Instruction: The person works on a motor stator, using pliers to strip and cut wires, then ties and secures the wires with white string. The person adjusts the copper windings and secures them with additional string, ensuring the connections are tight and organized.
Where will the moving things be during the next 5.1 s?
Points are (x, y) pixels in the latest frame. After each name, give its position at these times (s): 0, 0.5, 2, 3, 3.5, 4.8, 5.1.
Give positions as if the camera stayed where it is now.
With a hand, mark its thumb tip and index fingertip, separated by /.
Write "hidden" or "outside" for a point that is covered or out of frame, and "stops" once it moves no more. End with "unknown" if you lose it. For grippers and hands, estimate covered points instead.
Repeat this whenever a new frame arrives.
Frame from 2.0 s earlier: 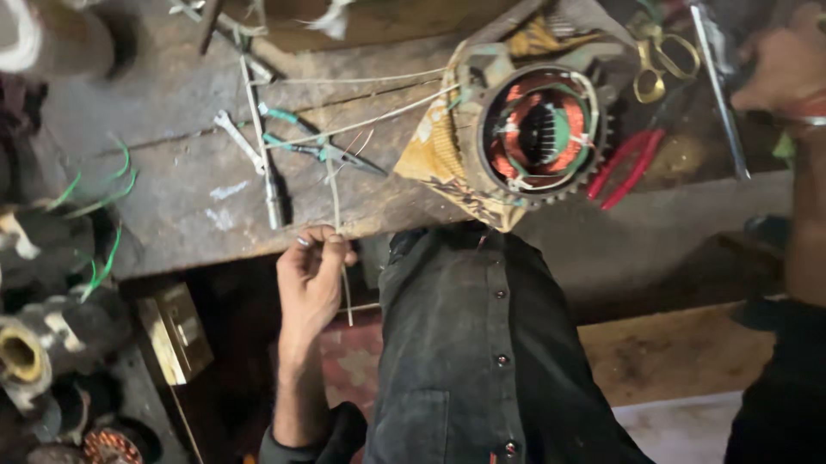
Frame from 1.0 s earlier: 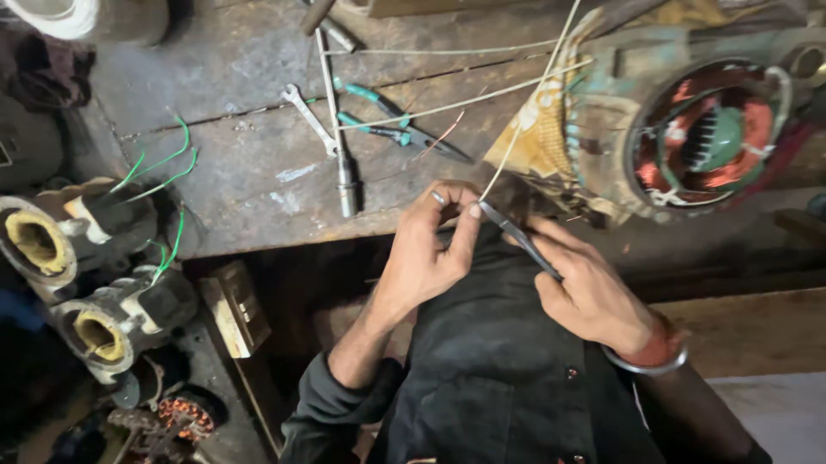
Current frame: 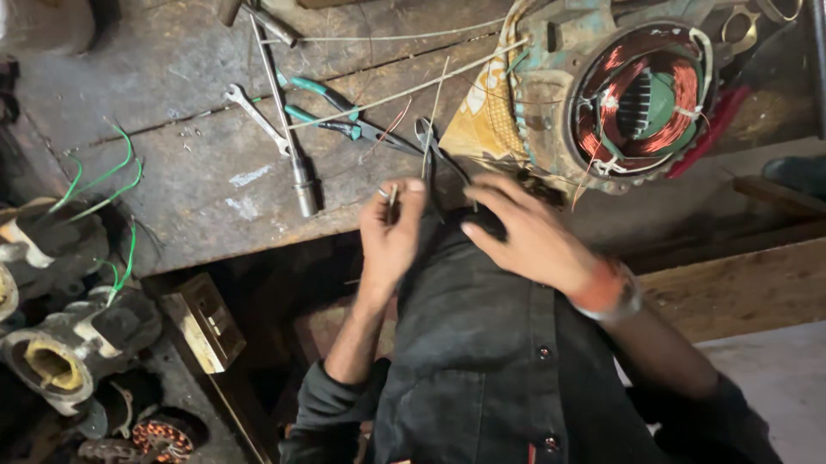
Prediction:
white insulating sleeve piece: (392, 202) hidden (497, 300) (441, 287) (441, 283) (436, 285) (453, 285)
thin copper lead wire: (583, 187) (628, 302) (547, 272) (512, 292) (508, 289) (511, 275) (509, 267)
left hand: (416, 187)/(422, 191) (531, 246)/(529, 270) (556, 334)/(513, 354) (312, 249)/(396, 268) (314, 248)/(394, 266) (343, 309)/(427, 291) (383, 318)/(457, 288)
right hand: (467, 231)/(468, 191) (631, 316)/(596, 258) (584, 256)/(597, 239) (518, 289)/(529, 284) (515, 288)/(525, 284) (519, 271)/(523, 271) (513, 265)/(518, 264)

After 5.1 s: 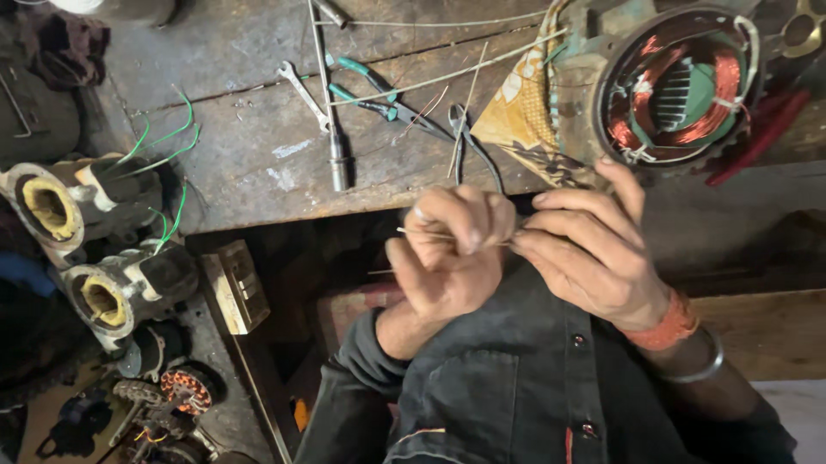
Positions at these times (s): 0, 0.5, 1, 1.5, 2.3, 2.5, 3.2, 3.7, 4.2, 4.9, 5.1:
white insulating sleeve piece: (454, 237) (491, 212) (562, 190) (605, 294) (641, 184) (638, 178) (616, 161) stops
white insulating sleeve piece: (467, 110) (467, 110) (467, 110) (467, 110) (467, 110) (467, 110) (466, 107) (587, 249) outside (778, 219) (769, 217)
thin copper lead wire: (516, 240) (554, 199) (590, 190) (619, 311) (628, 298) (615, 267) stops
thin copper lead wire: hidden hidden hidden hidden hidden hidden hidden hidden (818, 202) outside (772, 190)
left hand: (383, 256)/(459, 242) (432, 241)/(502, 224) (500, 241)/(568, 205) (648, 285)/(618, 269) (614, 237)/(655, 219) (608, 217)/(651, 199) (467, 151)/(443, 128) (548, 274)/(547, 264) (724, 186)/(734, 174) (728, 174)/(734, 177) (732, 165)/(739, 175)
right hand: (521, 241)/(525, 237) (550, 204)/(556, 204) (589, 184)/(594, 181) (604, 326)/(629, 323) (596, 363)/(611, 369) (590, 357)/(602, 361) (703, 294)/(658, 278) (597, 252)/(587, 232) outside (759, 168)/(750, 165) (752, 167)/(743, 157)

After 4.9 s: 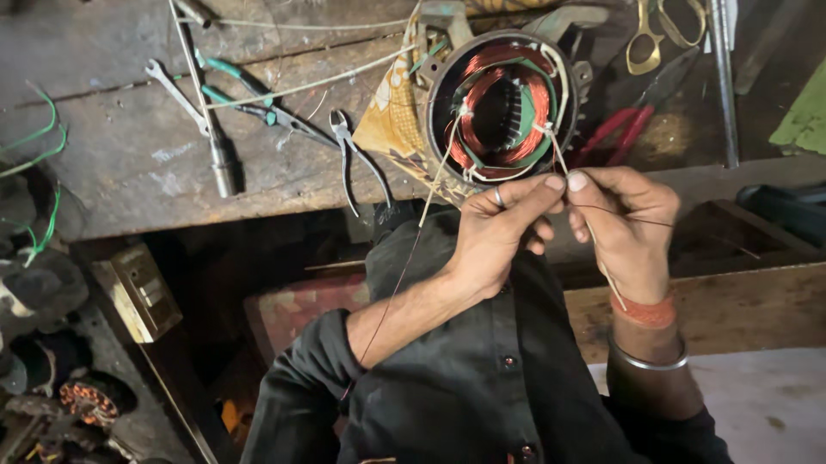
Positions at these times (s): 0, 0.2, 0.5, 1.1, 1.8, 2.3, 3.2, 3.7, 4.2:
dark metal side-cutting pliers: (352, 155) (352, 155) (352, 155) (352, 155) (352, 155) (362, 202) (328, 168) stops
white insulating sleeve piece: (590, 232) (580, 232) (574, 220) (512, 292) (273, 190) (288, 156) (267, 204) (487, 259) (548, 216)
thin copper lead wire: (645, 220) (586, 203) (564, 186) hidden hidden hidden hidden hidden (504, 185)
left hand: (551, 187)/(563, 187) (551, 179)/(562, 188) (548, 173)/(558, 181) (462, 277)/(472, 256) (280, 222)/(282, 220) (296, 192)/(301, 192) (295, 198)/(299, 201) (483, 259)/(485, 227) (489, 180)/(491, 143)
right hand: (576, 181)/(571, 177) (569, 180)/(563, 170) (565, 189)/(565, 165) (489, 257)/(489, 217) (318, 209)/(338, 175) (354, 232)/(348, 225) (341, 202)/(343, 179) (498, 258)/(495, 248) (543, 200)/(538, 181)

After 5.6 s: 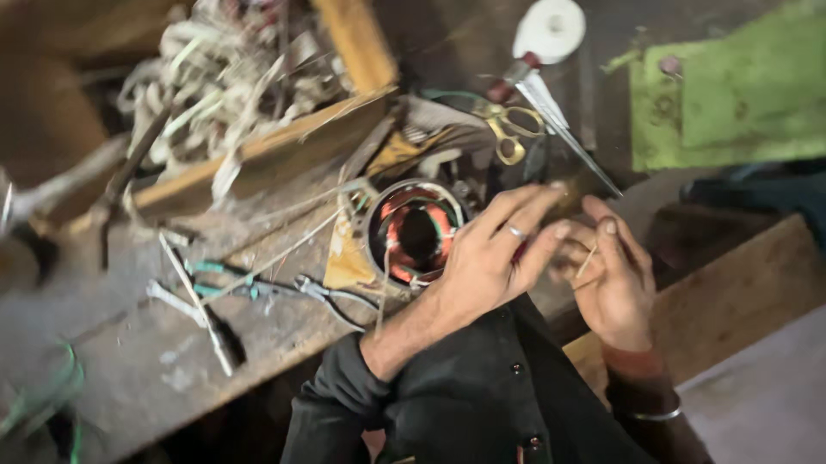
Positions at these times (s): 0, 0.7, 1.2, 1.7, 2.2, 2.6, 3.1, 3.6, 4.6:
white insulating sleeve piece: (587, 262) (686, 288) (692, 270) (681, 288) (677, 283) (676, 286) (680, 282) (685, 281) (646, 272)
thin copper lead wire: (564, 213) (697, 254) (690, 265) (691, 271) (685, 269) (688, 273) (689, 273) (688, 275) (588, 248)
left hand: (560, 230)/(559, 193) (667, 277)/(696, 234) (663, 281)/(681, 259) (669, 280)/(690, 253) (664, 280)/(684, 256) (668, 282)/(685, 265) (671, 285)/(685, 265) (668, 286)/(689, 266) (581, 255)/(588, 212)
right hand: (614, 241)/(588, 218) (730, 276)/(703, 243) (771, 291)/(724, 265) (766, 292)/(722, 279) (761, 286)/(716, 271) (763, 282)/(714, 268) (765, 272)/(721, 263) (771, 272)/(723, 257) (605, 254)/(625, 249)

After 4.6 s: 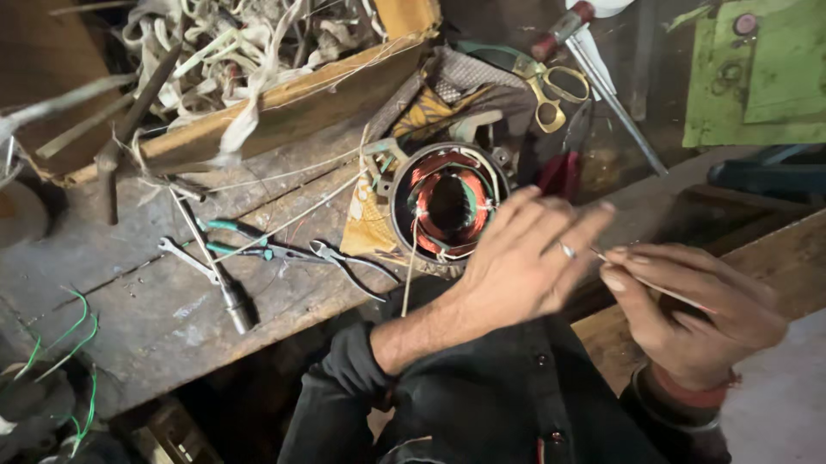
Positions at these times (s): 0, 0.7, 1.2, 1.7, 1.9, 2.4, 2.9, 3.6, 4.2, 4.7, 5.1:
white insulating sleeve piece: (656, 285) (584, 236) (536, 226) (511, 236) stops
thin copper lead wire: (594, 251) (631, 253) (586, 229) (585, 251) (604, 258) (587, 269) (626, 264) stops
left hand: (584, 256)/(599, 211) (505, 262)/(504, 227) (462, 325)/(459, 316) (502, 264)/(464, 219) (496, 251)/(473, 215) (490, 260)/(495, 211) (415, 354)/(409, 346) (453, 175)/(463, 166) (452, 183)/(467, 139) (478, 163)/(487, 127) (447, 197)/(461, 169)
right hand: (612, 258)/(636, 255) (558, 236)/(566, 222) (524, 228)/(535, 217) (560, 232)/(554, 226) (606, 236)/(605, 237) (631, 268)/(637, 261) (514, 235)/(540, 190) (492, 301)/(497, 284) (464, 291)/(467, 247) (456, 294)/(459, 250) (457, 292)/(467, 250)

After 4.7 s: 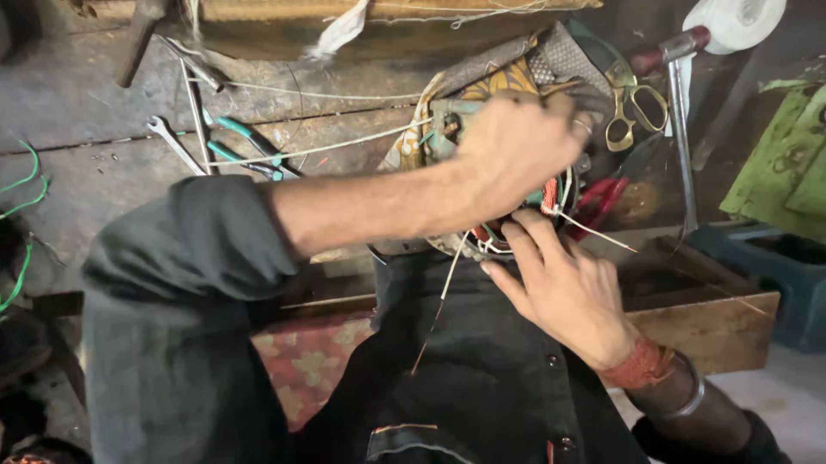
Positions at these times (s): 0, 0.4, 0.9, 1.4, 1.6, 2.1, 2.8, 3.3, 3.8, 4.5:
dark metal side-cutting pliers: (383, 253) (383, 253) (383, 253) (383, 253) (383, 253) (383, 253) (383, 253) (331, 239) (344, 251) (344, 247)
left hand: (549, 137)/(578, 102) (503, 162)/(533, 137) (514, 168)/(523, 132) (530, 169)/(565, 94) (378, 178)/(365, 160) (327, 347)/(314, 335) (216, 300)/(209, 284) outside outside (86, 272)/(61, 253)
right hand: (486, 263)/(504, 220) (485, 262)/(508, 222) (483, 257)/(506, 213) (493, 272)/(509, 234) (525, 278)/(529, 263) (477, 288)/(475, 280) (381, 312)/(381, 296) (340, 287)/(340, 253) (349, 297)/(350, 254) (361, 275)/(345, 269)

